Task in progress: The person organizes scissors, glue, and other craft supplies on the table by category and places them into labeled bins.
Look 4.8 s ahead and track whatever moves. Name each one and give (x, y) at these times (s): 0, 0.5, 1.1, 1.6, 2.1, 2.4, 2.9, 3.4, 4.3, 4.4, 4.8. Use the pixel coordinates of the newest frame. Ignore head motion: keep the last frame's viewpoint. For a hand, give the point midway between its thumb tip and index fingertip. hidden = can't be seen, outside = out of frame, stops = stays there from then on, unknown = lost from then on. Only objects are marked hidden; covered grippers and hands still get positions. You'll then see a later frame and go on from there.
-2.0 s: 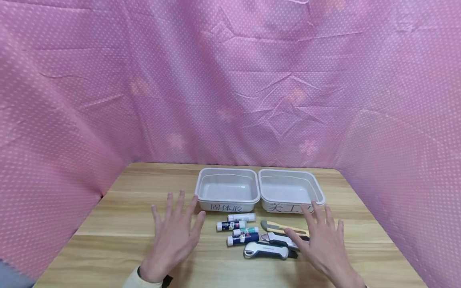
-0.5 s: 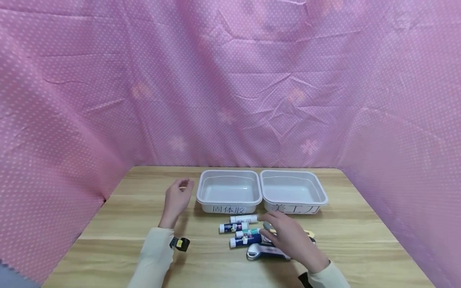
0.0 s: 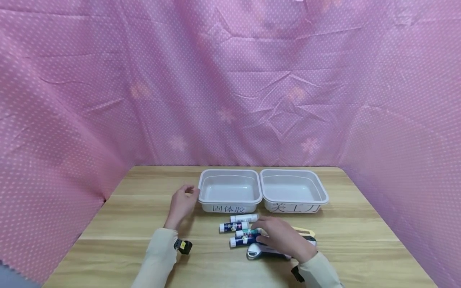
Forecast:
dark blue glue stick with white cap: (245, 240) (245, 241) (245, 243) (245, 241) (246, 240) (244, 235) (242, 222) (243, 204) (243, 185) stops
right hand: (250, 234) (249, 235) (251, 238) (252, 236) (252, 236) (250, 233) (247, 221) (248, 207) (246, 189) stops

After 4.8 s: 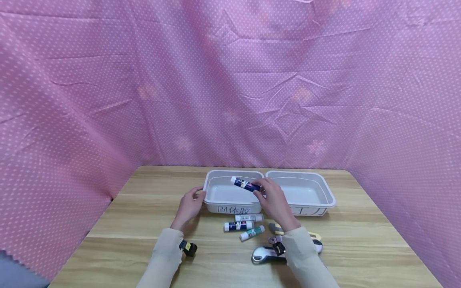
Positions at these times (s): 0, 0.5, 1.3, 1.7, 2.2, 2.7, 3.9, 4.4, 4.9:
dark blue glue stick with white cap: (246, 185) (246, 188) (246, 194) (247, 197) (248, 198) (240, 196) (234, 190) stops
right hand: (249, 188) (249, 189) (248, 191) (246, 193) (246, 194) (246, 194) (250, 199) (253, 208) (252, 222)

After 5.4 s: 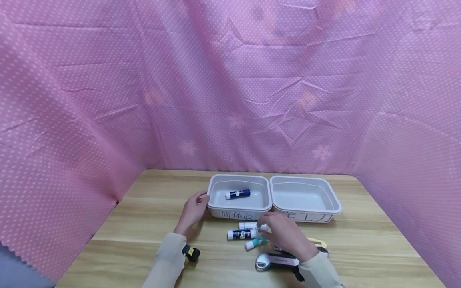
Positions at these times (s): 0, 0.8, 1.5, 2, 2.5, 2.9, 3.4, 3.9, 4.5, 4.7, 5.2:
small green glue stick: (256, 242) (256, 242) (256, 241) (256, 241) (256, 238) (257, 233) (257, 228) (257, 222) (257, 215) (257, 209) (253, 200)
right hand: (255, 231) (256, 237) (255, 237) (257, 240) (258, 236) (258, 233) (257, 229) (256, 224) (257, 216) (257, 212) (252, 204)

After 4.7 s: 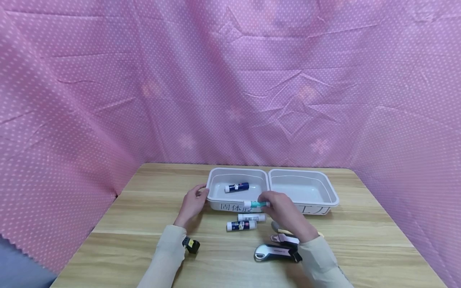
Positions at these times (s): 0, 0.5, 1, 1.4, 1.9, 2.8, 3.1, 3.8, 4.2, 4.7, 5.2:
small green glue stick: (256, 204) (252, 195) (254, 192) (254, 193) (255, 194) hidden hidden (261, 198) stops
right hand: (256, 207) (252, 198) (253, 195) (253, 196) (254, 196) (254, 197) (253, 197) (253, 199) (250, 205) (244, 218) (244, 224)

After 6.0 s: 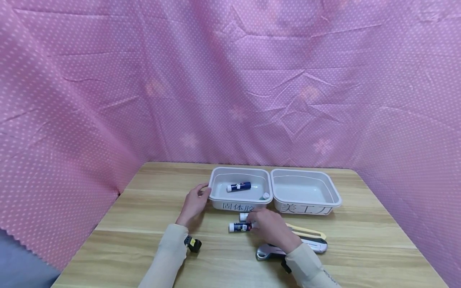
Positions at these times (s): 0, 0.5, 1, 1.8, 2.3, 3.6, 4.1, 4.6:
blue glue stick with white ends: (243, 227) (243, 228) (243, 228) (242, 224) (244, 209) (251, 183) (254, 190) (253, 195)
right hand: (246, 225) (247, 228) (248, 229) (247, 225) (249, 212) (255, 187) (257, 193) (257, 194)

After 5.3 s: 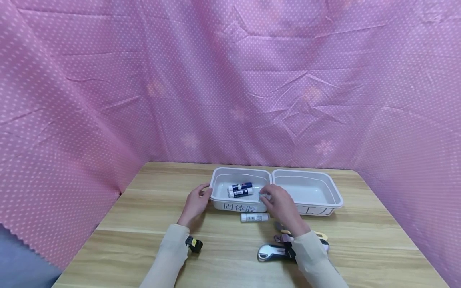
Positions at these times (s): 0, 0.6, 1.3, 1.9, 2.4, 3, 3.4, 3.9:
white glue stick: (254, 218) (254, 218) (249, 222) (251, 236) (251, 235) (250, 233) (248, 222) (252, 205)
right hand: (256, 197) (247, 213) (247, 226) (255, 235) (255, 235) (255, 232) (251, 223) (254, 208)

